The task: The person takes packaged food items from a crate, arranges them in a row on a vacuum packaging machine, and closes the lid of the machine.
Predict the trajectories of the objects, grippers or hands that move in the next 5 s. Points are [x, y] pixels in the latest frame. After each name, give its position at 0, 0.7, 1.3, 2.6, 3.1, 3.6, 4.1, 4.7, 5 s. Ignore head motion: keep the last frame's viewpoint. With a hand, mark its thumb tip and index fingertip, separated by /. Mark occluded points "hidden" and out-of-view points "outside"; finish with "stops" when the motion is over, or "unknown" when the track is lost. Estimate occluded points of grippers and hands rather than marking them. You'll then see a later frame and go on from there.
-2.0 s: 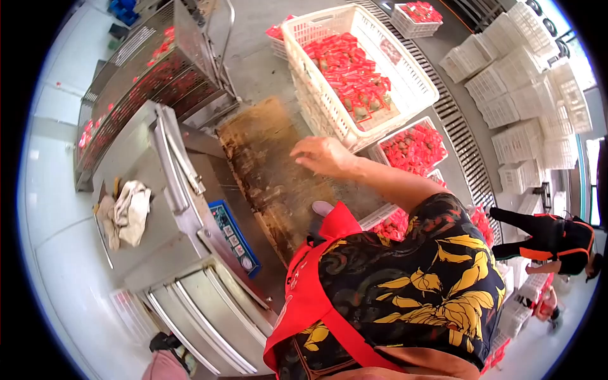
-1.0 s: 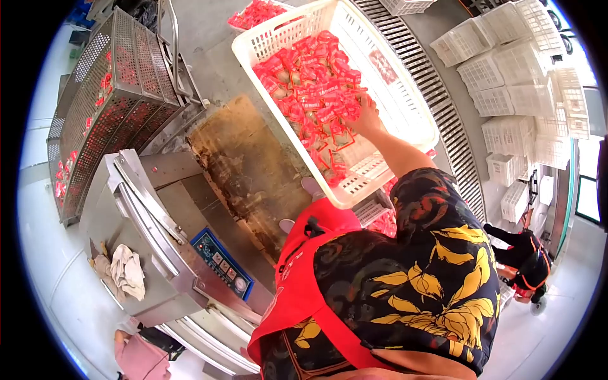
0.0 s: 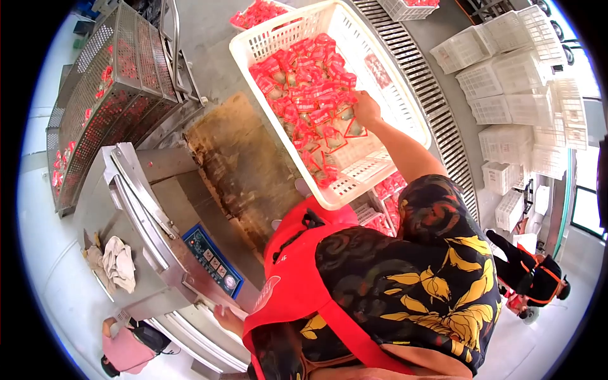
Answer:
red food packet: hidden hidden [306, 144] [221, 352] [209, 341] [209, 333] [206, 327] [201, 326] [201, 325]
left hand: [222, 302]/[212, 300] [224, 282]/[218, 276] [246, 293]/[241, 289] [240, 366]/[233, 377] [214, 346]/[214, 339] [212, 339]/[214, 334] [213, 335]/[210, 333] [209, 333]/[204, 333] [209, 333]/[205, 332]
right hand: [357, 106]/[355, 97] [354, 107]/[346, 98] [326, 148]/[317, 147] [220, 358]/[216, 354] [201, 342]/[201, 343] [205, 333]/[204, 331] [204, 325]/[201, 325] [204, 323]/[198, 322] [202, 322]/[196, 320]

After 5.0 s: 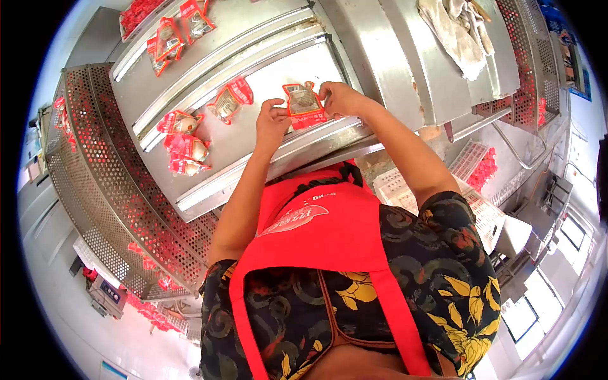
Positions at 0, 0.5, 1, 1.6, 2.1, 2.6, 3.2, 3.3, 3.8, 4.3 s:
red food packet: [305, 104] [319, 105] [328, 107] [332, 102] stops
red food packet: [229, 100] [229, 100] [229, 100] [267, 109] [269, 113] [276, 116] [291, 114] [292, 113] [309, 112] [309, 112]
left hand: [293, 119]/[282, 103] [307, 121]/[299, 103] [318, 110]/[314, 113] [251, 120]/[257, 112] [256, 130]/[249, 124] [263, 134]/[257, 120] [278, 129]/[276, 128] [279, 129]/[278, 130] [247, 157]/[244, 152] [210, 172]/[215, 167]
right hand: [327, 116]/[324, 102] [344, 109]/[343, 98] [355, 127]/[349, 123] [308, 123]/[307, 117] [278, 114]/[278, 113] [293, 121]/[289, 117] [305, 136]/[304, 129] [307, 139]/[305, 135] [259, 139]/[259, 134] [195, 122]/[191, 120]

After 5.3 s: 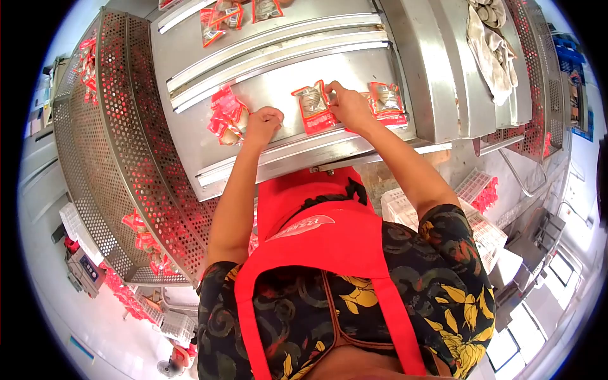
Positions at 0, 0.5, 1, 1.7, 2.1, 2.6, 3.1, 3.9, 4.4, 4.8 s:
red food packet: [314, 106] [311, 110] [319, 117] stops
red food packet: [234, 112] [234, 112] [234, 112] [234, 112] [235, 116] [239, 118] [268, 126] [277, 126] [275, 129] [277, 137]
left hand: [284, 116]/[283, 116] [293, 124]/[289, 116] [305, 134]/[302, 126] [219, 148]/[210, 146] [228, 148]/[228, 144] [235, 141]/[244, 136] [255, 137]/[257, 133] [262, 141]/[259, 132] [222, 144]/[219, 138] [204, 129]/[215, 136]
right hand: [335, 106]/[330, 93] [332, 115]/[329, 99] [342, 143]/[340, 140] [351, 142]/[348, 135] [244, 114]/[243, 109] [245, 112]/[241, 106] [277, 132]/[277, 120] [290, 148]/[287, 139] [293, 158]/[287, 152] [258, 145]/[262, 144]

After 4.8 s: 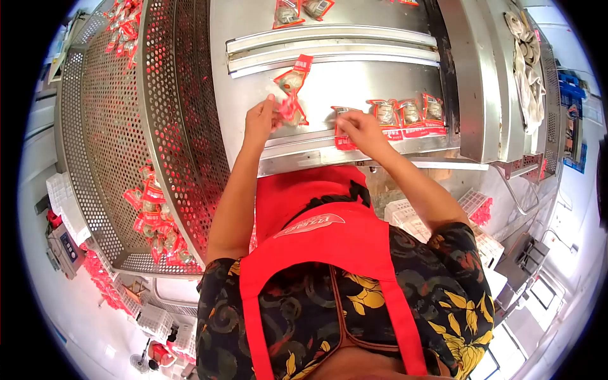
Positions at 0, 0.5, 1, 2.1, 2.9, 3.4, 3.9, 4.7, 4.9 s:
red food packet: [291, 111] [298, 120] [306, 127] stops
red food packet: [294, 76] [294, 76] [294, 76] [268, 115] [265, 120] [270, 126] [261, 137] stops
left hand: [274, 98]/[281, 109] [282, 127]/[280, 119] [290, 134]/[287, 125] [253, 124]/[262, 127] [249, 129]/[245, 117] [250, 133]/[247, 132] [252, 142]/[247, 135] [306, 157]/[310, 154] [321, 163]/[320, 151]
right hand: [337, 126]/[337, 126] [317, 120]/[322, 107] [327, 132]/[327, 117] [272, 121]/[278, 116] [281, 120]/[280, 105] [285, 128]/[281, 112] [275, 171]/[275, 166] [347, 156]/[342, 147] [359, 159]/[355, 148]

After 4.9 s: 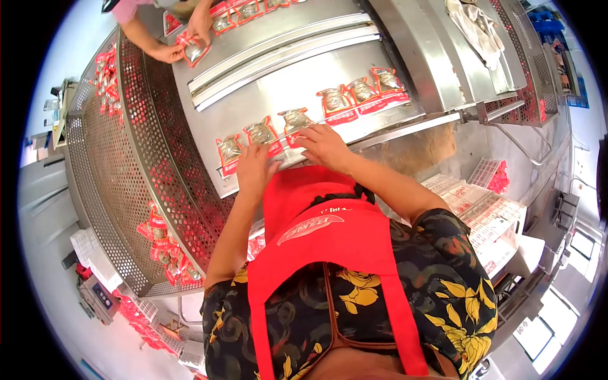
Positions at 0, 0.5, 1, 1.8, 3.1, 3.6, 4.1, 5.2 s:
steel vacuum machine lid: [454, 47] [454, 47] [454, 47] [454, 47] [454, 47] [451, 17] [446, 11] [309, 62]
left hand: [277, 160]/[271, 149] [326, 131]/[328, 121] [363, 116]/[368, 113] [371, 121]/[372, 117] [285, 186]/[284, 182] [315, 251]/[312, 251] [337, 257]/[338, 260] [313, 173]/[290, 163]
right hand: [311, 148]/[303, 138] [342, 132]/[337, 128] [404, 135]/[404, 128] [402, 110]/[400, 106] [455, 140]/[452, 129] [506, 109]/[507, 105] [521, 103]/[520, 101] [396, 167]/[400, 160]

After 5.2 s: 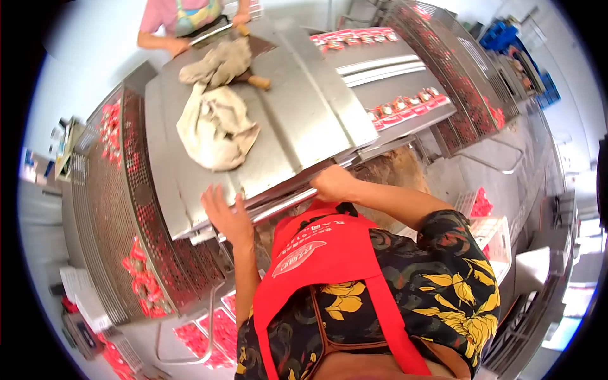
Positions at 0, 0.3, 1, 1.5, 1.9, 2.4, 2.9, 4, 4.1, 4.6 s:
steel vacuum machine lid: [252, 123] [252, 127] [271, 98] [271, 98] [271, 98] [271, 98] [271, 98] hidden hidden hidden
bunch of sealed red food packets: [426, 99] [426, 99] [426, 99] [422, 93] [418, 106] [454, 78] [471, 91] [492, 113] stops
bunch of sealed red food packets: [388, 113] [388, 113] [388, 113] [398, 107] [400, 99] [436, 70] [476, 53] hidden hidden hidden
left hand: [239, 195]/[221, 186] [235, 196]/[219, 190] [344, 127]/[336, 116] [395, 105]/[383, 98] [398, 85]/[401, 94] [433, 55]/[434, 61] [480, 49]/[468, 44] [456, 74]/[453, 66] [457, 73]/[454, 66] [469, 77]/[468, 72]
right hand: [320, 195]/[324, 188] [312, 201]/[314, 196] [419, 99]/[424, 85] [422, 95]/[419, 82] [418, 88]/[413, 91] [462, 65]/[452, 62] [474, 83]/[475, 81] [516, 214]/[517, 215] [517, 226]/[518, 228] [454, 281]/[455, 285]

